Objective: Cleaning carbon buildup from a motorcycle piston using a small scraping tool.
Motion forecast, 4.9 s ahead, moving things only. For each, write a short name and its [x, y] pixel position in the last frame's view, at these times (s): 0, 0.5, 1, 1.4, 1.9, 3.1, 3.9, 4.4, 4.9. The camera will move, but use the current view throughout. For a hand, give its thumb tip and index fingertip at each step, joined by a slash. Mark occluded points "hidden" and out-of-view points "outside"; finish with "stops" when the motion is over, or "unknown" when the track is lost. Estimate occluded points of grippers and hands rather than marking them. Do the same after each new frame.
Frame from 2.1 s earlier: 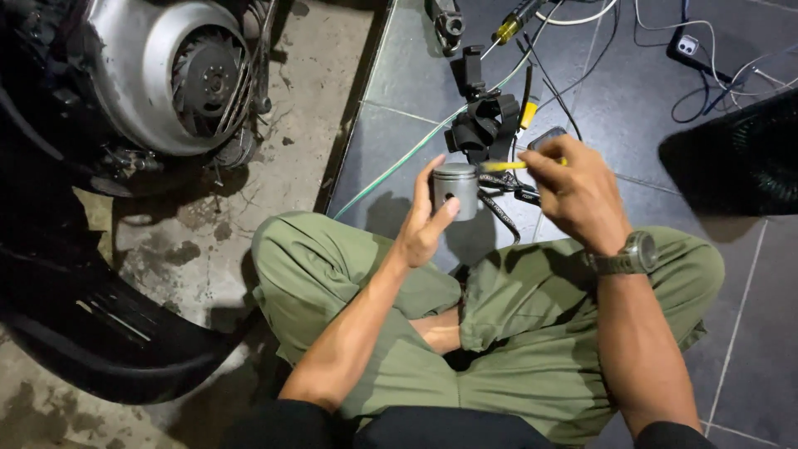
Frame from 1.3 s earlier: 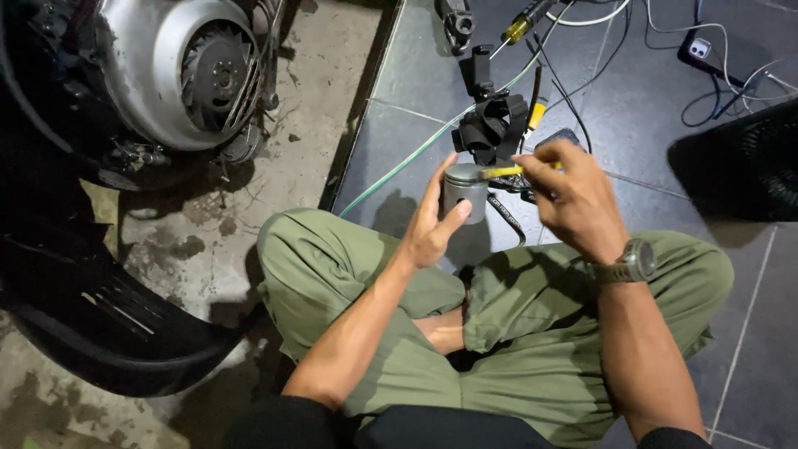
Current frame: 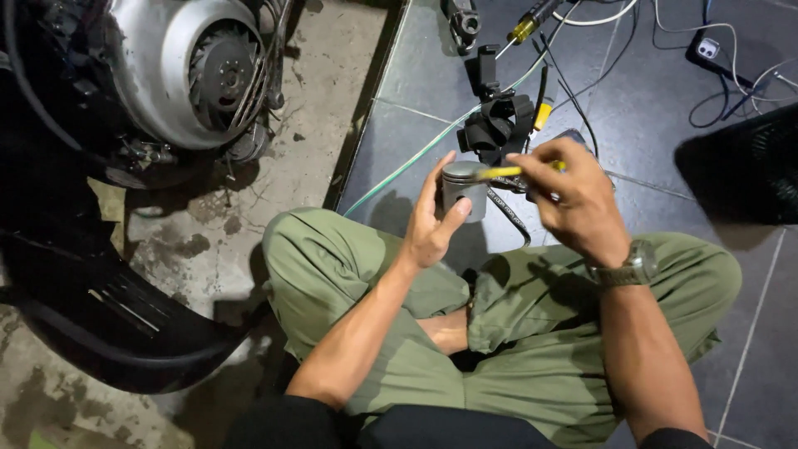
grey metal piston: [465, 190] [455, 182] [474, 183] [469, 204] [405, 181] [441, 163] [435, 163] [435, 166] [400, 144]
small yellow-handled scraping brush: [506, 171] [516, 158] [514, 154] [500, 190] [598, 78] [481, 143] [475, 144] [476, 140] [478, 89]
left hand: [468, 205]/[452, 153] [457, 198]/[443, 150] [469, 194]/[453, 140] [461, 220]/[451, 159] [397, 194]/[390, 144] [418, 156]/[426, 127] [439, 167]/[432, 130] [445, 177]/[433, 127] [413, 176]/[389, 86]
right hand: [530, 178]/[514, 163] [537, 167]/[521, 153] [532, 165]/[516, 148] [551, 192]/[517, 170] [637, 103]/[624, 74] [495, 152]/[489, 138] [490, 154]/[484, 140] [497, 150]/[488, 133] [548, 119]/[515, 76]

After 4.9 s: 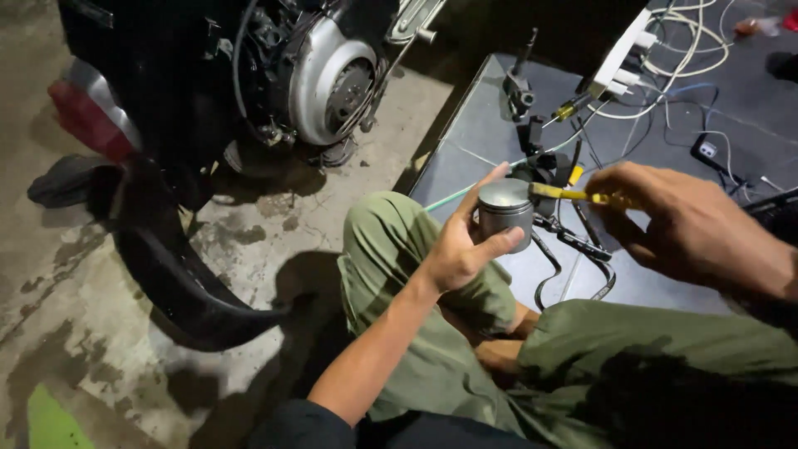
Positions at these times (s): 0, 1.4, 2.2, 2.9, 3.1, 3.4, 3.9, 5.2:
grey metal piston: [505, 215] [483, 194] [449, 139] [469, 149] [464, 154] [466, 159] stops
small yellow-handled scraping brush: [565, 193] [549, 178] [492, 134] [493, 154] [508, 150] [506, 161] stops
left hand: [513, 240]/[505, 171] [481, 212]/[492, 153] [448, 152]/[455, 107] [463, 158]/[475, 127] [451, 156]/[471, 128] [452, 155]/[472, 131] [441, 154]/[472, 132] [445, 156]/[474, 136]
right hand: [613, 229]/[598, 193] [584, 185]/[570, 163] [522, 135]/[512, 120] [517, 159]/[511, 138] [526, 162]/[520, 141] [525, 171]/[516, 150] stops

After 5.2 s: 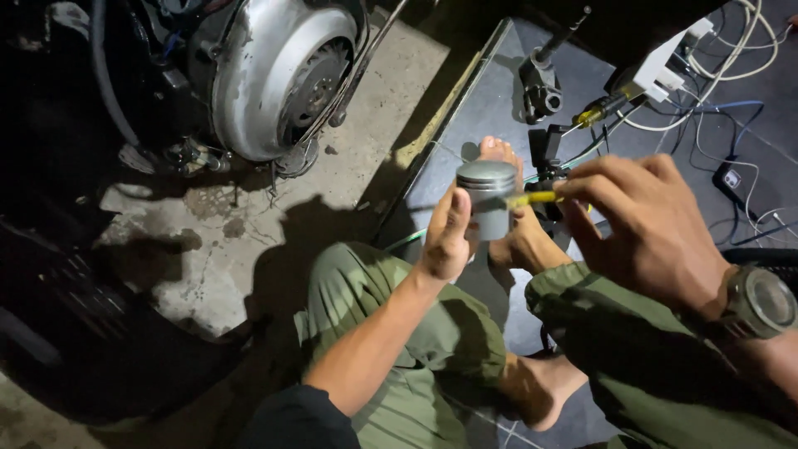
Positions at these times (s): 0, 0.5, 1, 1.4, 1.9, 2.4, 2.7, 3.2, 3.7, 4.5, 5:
grey metal piston: [485, 200] [490, 202] [488, 202] [495, 204] [499, 204] [512, 187] [542, 140] [548, 152] stops
small yellow-handled scraping brush: [536, 197] [532, 204] [546, 195] [555, 191] [540, 203] [555, 196] [570, 186] [566, 197] [566, 200] [569, 198] [602, 168]
left hand: [461, 194]/[499, 153] [466, 198]/[499, 151] [462, 196]/[503, 158] [470, 197]/[516, 176] [472, 198]/[511, 156] [479, 167]/[521, 132] [514, 131]/[557, 80] [515, 152]/[555, 96] [523, 165]/[545, 96] stops
right hand: [571, 209]/[562, 194] [569, 213]/[557, 196] [579, 205]/[570, 190] [585, 200]/[579, 187] [571, 209]/[568, 196] [592, 203]/[583, 189] [622, 195]/[616, 180] [615, 209]/[611, 191] [616, 218]/[612, 203] [617, 219]/[611, 201] [625, 208]/[626, 193]

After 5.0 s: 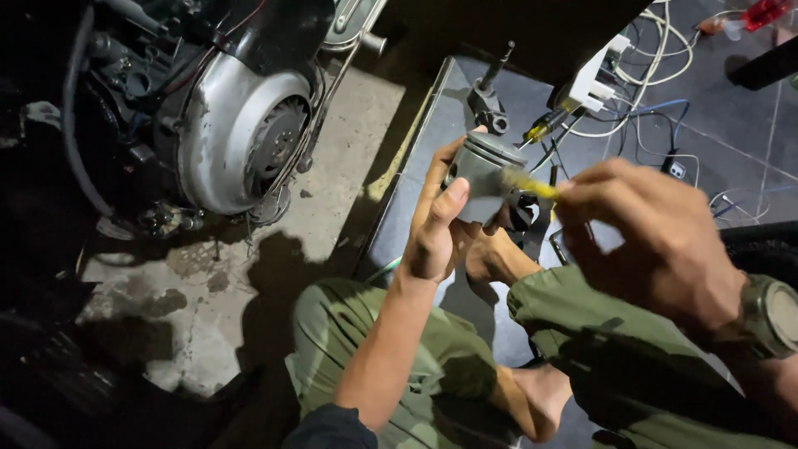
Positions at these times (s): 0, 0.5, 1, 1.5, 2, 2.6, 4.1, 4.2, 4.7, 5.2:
small yellow-handled scraping brush: [537, 188] [534, 193] [512, 230] [525, 215] [539, 197] [544, 197] [538, 197] [534, 199] [542, 195] [544, 195]
right hand: [565, 221]/[561, 208] [570, 230]/[560, 201] [564, 241]/[554, 224] [568, 231]/[557, 218] [571, 225]/[568, 213] [580, 218]/[576, 207] [578, 216]/[573, 204] [579, 217]/[570, 205] [583, 215]/[574, 201] [582, 216]/[577, 202]

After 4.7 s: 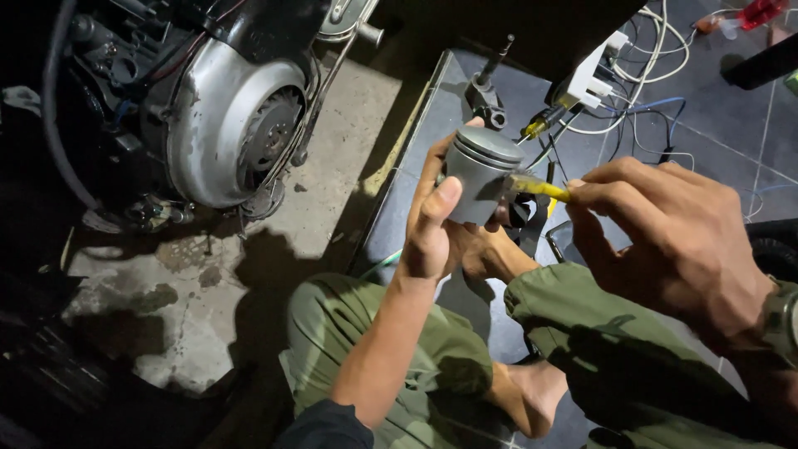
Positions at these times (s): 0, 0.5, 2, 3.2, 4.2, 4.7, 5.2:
left hand: [460, 191]/[476, 123] [464, 192]/[478, 121] [466, 191]/[483, 125] [477, 202]/[487, 128] [468, 194]/[480, 125] stops

